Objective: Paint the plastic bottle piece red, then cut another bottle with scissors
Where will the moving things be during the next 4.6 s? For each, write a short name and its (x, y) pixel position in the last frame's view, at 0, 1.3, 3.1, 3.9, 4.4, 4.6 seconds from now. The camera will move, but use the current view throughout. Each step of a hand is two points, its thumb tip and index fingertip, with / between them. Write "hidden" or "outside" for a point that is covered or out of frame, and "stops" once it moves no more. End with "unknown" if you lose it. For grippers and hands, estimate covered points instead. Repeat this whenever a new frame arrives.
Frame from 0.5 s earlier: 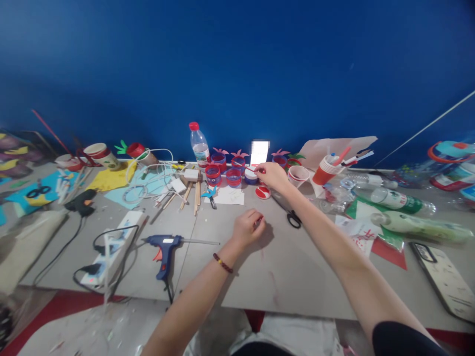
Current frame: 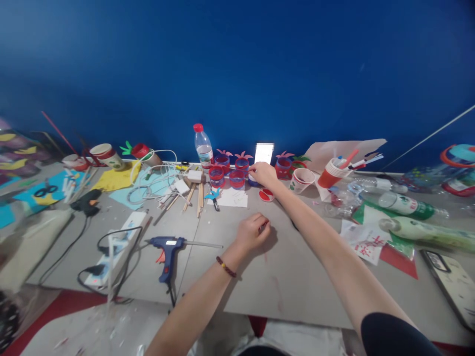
clear unlabeled plastic bottle: (336, 209) (336, 209) (325, 201) (261, 206) stops
black-handled scissors: (292, 219) (292, 219) (292, 219) (293, 214) (296, 215) (300, 210)
thin paintbrush: (251, 170) (252, 171) (261, 172) stops
left hand: (267, 223)/(267, 229) (269, 225)/(269, 230) (264, 215)/(260, 232) (263, 218)/(249, 202) stops
right hand: (253, 171)/(248, 172) (254, 171)/(251, 170) (331, 204)/(329, 193) (298, 220)/(296, 215) (302, 221)/(304, 221) (304, 215)/(306, 214)

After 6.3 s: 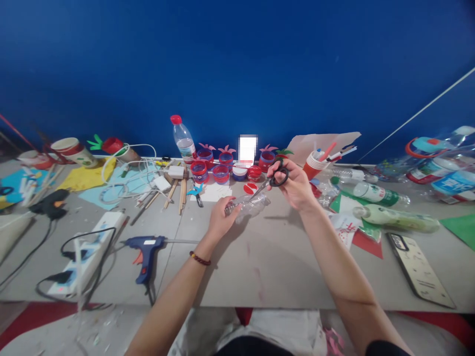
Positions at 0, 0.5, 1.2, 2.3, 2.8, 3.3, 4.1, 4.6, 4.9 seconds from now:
left hand: (239, 205)/(236, 200) (244, 209)/(241, 200) (248, 216)/(236, 196) stops
right hand: (275, 172)/(275, 170) (256, 182)/(263, 175) (254, 177)/(262, 175) (260, 176)/(262, 180) (261, 175)/(263, 183) (262, 173)/(264, 184) (264, 172)/(268, 178) (260, 174)/(264, 178) (260, 175)/(264, 179)

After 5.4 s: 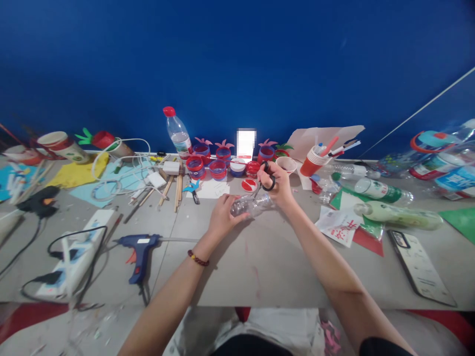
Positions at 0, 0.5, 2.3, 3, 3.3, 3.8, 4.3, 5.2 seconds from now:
clear unlabeled plastic bottle: (251, 204) (251, 205) (257, 211) (247, 193) (214, 188) (212, 187) (235, 195) (243, 198)
black-handled scissors: (262, 183) (262, 185) hidden (287, 162) (252, 186) (239, 205) (246, 214) (249, 218)
left hand: (247, 213)/(240, 200) (249, 214)/(241, 200) (249, 217)/(249, 205) (238, 206)/(243, 199) (205, 200)/(242, 193) (200, 195)/(238, 190) (222, 198)/(239, 203) (233, 203)/(246, 205)

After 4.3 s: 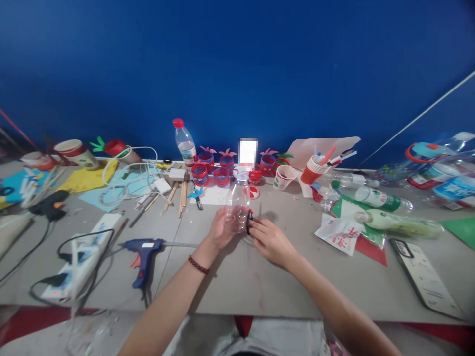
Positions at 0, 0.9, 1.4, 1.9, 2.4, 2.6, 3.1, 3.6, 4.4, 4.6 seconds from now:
clear unlabeled plastic bottle: (238, 201) (246, 204) (259, 206) (243, 200) stops
black-handled scissors: (249, 220) (252, 224) (264, 225) (272, 217) (261, 223) (262, 223) (263, 222) (266, 222) (259, 224) (260, 224)
left hand: (226, 204)/(243, 209) (236, 209)/(249, 211) (247, 219)/(254, 212) (246, 213)/(231, 200) (240, 211)/(228, 197) (239, 210)/(228, 196) (236, 209)/(230, 196) (233, 209)/(234, 198) (238, 209)/(230, 196) (239, 210)/(230, 196)
right hand: (255, 235)/(244, 233) (255, 226)/(257, 224) (257, 228)/(259, 231) (271, 223)/(271, 222) (262, 230)/(267, 233) (262, 230)/(266, 234) (263, 226)/(269, 235) (268, 220)/(272, 238) (257, 231)/(264, 234) (258, 231)/(266, 234)

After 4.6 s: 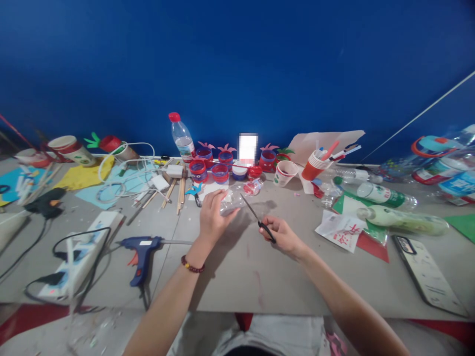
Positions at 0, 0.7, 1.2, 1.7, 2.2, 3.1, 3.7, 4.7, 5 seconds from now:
clear unlabeled plastic bottle: (239, 196) (242, 198) (245, 200) (243, 200) (242, 194) (243, 199) (242, 200) (247, 202) (247, 202)
left hand: (238, 207)/(228, 193) (240, 209)/(233, 196) (244, 212)/(237, 199) (241, 210)/(235, 198) (231, 201)/(222, 189) (240, 203)/(228, 199) (237, 211)/(230, 192) (241, 214)/(234, 200) (238, 214)/(233, 200)
right hand: (257, 228)/(266, 231) (260, 228)/(267, 232) (262, 229)/(269, 232) (255, 231)/(269, 233) (252, 234)/(270, 235) stops

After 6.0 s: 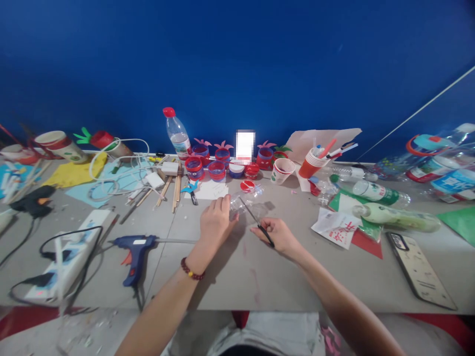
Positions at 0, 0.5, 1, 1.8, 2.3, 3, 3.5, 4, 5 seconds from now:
left hand: (235, 211)/(229, 196) (238, 215)/(228, 196) (237, 218)/(229, 201) (241, 221)/(232, 203) (239, 220)/(230, 203) (240, 212)/(226, 191) (242, 218)/(233, 199) (242, 221)/(236, 202) (242, 217)/(233, 199)

